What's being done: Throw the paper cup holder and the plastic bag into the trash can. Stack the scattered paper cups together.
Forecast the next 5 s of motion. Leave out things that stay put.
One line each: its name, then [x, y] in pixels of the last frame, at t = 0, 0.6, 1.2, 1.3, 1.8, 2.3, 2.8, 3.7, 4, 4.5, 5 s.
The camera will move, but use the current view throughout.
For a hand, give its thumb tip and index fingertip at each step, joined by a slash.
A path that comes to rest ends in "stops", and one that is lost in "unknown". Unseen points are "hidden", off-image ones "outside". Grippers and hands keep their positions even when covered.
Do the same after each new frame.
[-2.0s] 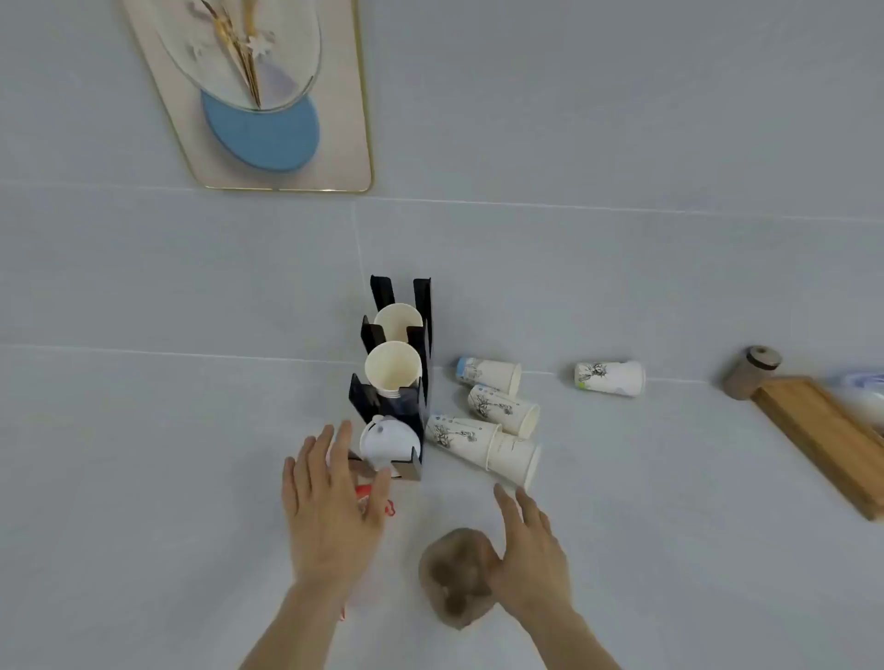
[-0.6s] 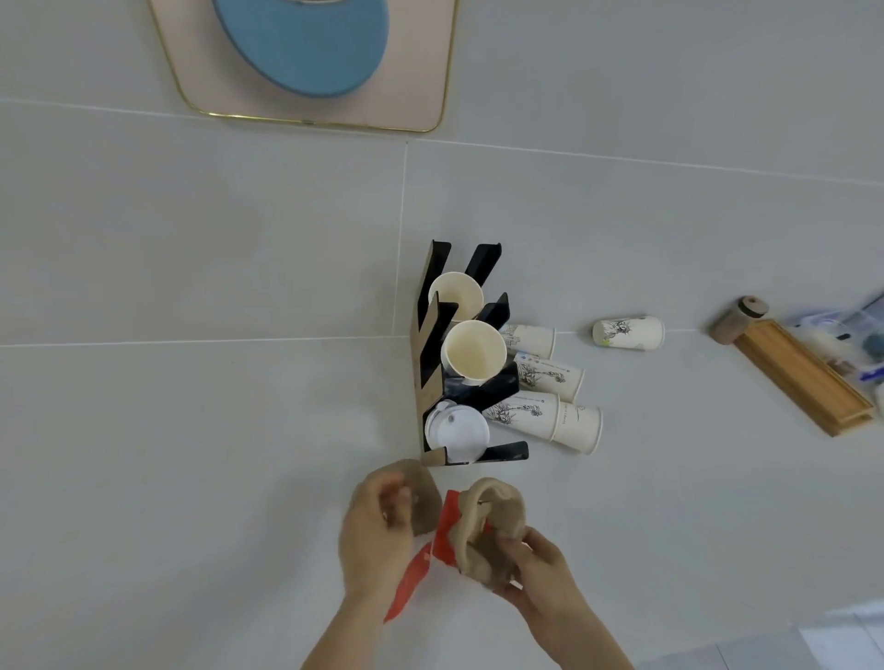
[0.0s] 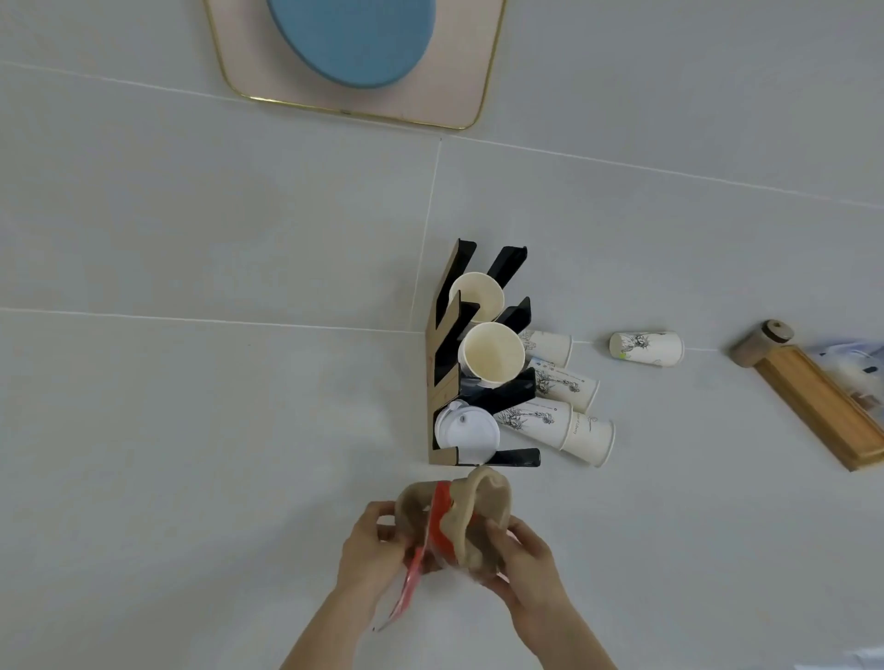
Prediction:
brown pulp cup carrier: [479, 522] [464, 533] outside outside outside outside outside hidden hidden hidden hidden
red plastic bag: [431, 536] [437, 620] outside outside outside outside outside hidden hidden hidden hidden
white printed paper cup: [535, 420] [535, 420] [535, 420] [535, 420] [535, 420] [535, 420] [535, 420] [535, 420] [535, 420] [543, 419] [545, 442]
white printed paper cup: [588, 439] [588, 439] [588, 439] [588, 439] [588, 439] [588, 439] [588, 439] [588, 439] [588, 439] [590, 435] [631, 424]
left hand: [415, 519]/[408, 516] [456, 529]/[427, 523] outside outside outside outside outside [490, 612]/[449, 530] [605, 530]/[579, 466] [569, 438]/[576, 376] [586, 463]/[574, 414]
right hand: [488, 529]/[477, 526] [493, 539]/[489, 545] outside outside outside outside outside [523, 599]/[540, 538] [613, 517]/[621, 487] [608, 448]/[610, 442] [662, 420]/[656, 424]

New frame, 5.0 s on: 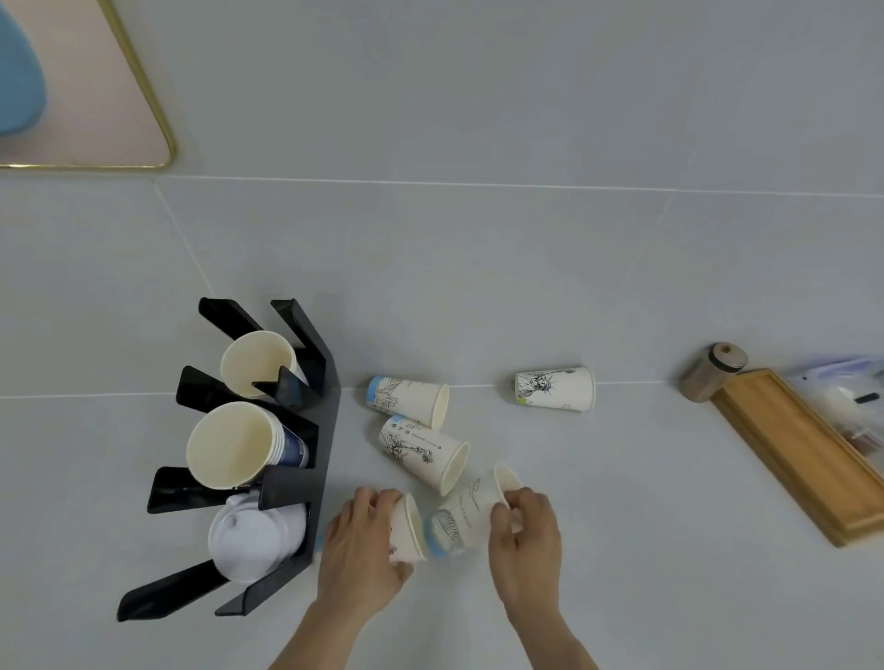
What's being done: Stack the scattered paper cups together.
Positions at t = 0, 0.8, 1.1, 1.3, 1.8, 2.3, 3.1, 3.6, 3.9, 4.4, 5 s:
white printed paper cup: [387, 529] [391, 554] [381, 552] [376, 550] [371, 539] [383, 527] [383, 525] [386, 523] [385, 536] [391, 536] [412, 501]
white printed paper cup: [471, 512] [393, 536] [381, 542] [375, 543] [370, 532] hidden hidden hidden hidden hidden hidden
white printed paper cup: [424, 453] [424, 453] [410, 471] [404, 474] [399, 476] [388, 512] [385, 516] [388, 517] hidden hidden hidden
white printed paper cup: [407, 401] [407, 401] [407, 401] [407, 401] [407, 401] [407, 401] [392, 429] [426, 438] [400, 486] [393, 525] [413, 493]
left hand: [414, 566]/[406, 498] [428, 588]/[369, 498] [412, 591]/[359, 510] [405, 592]/[353, 510] [402, 565]/[349, 498] [414, 567]/[354, 492] [409, 556]/[361, 473] [415, 558]/[361, 473] [418, 567]/[357, 479] [426, 573]/[370, 473] [449, 536]/[405, 450]
right hand: [503, 510]/[496, 513] [397, 556]/[412, 497] [425, 492]/[446, 494] [421, 490]/[427, 497] [445, 451]/[433, 442] [394, 531]/[401, 474] [400, 450]/[410, 449] [468, 410]/[463, 424] [407, 500]/[426, 469] [390, 545]/[413, 477] [573, 424]/[594, 420]

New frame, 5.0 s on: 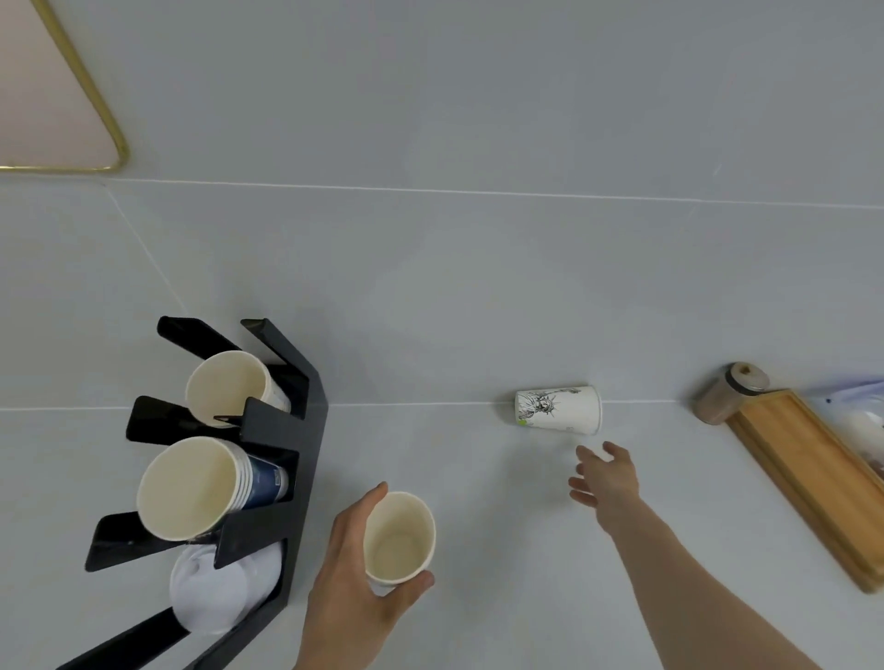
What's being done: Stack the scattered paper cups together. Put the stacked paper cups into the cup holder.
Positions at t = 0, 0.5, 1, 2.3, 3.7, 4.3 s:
white printed paper cup: [398, 543] [403, 535] [401, 557] [404, 571] [182, 393] [212, 389]
white printed paper cup: [398, 536] [405, 521] [402, 560] hidden hidden hidden
white paper cup with tree print: [558, 409] [551, 413] [463, 483] [401, 547] [166, 369] [198, 381]
left hand: [436, 591]/[389, 490] [437, 579]/[394, 486] [438, 590]/[388, 493] [368, 545]/[367, 522] [144, 371]/[146, 351] [163, 378]/[176, 364]
right hand: [578, 451]/[599, 446] [572, 420]/[570, 431] [489, 468]/[508, 447] [449, 539]/[433, 519] [229, 362]/[216, 359] [256, 379]/[253, 373]

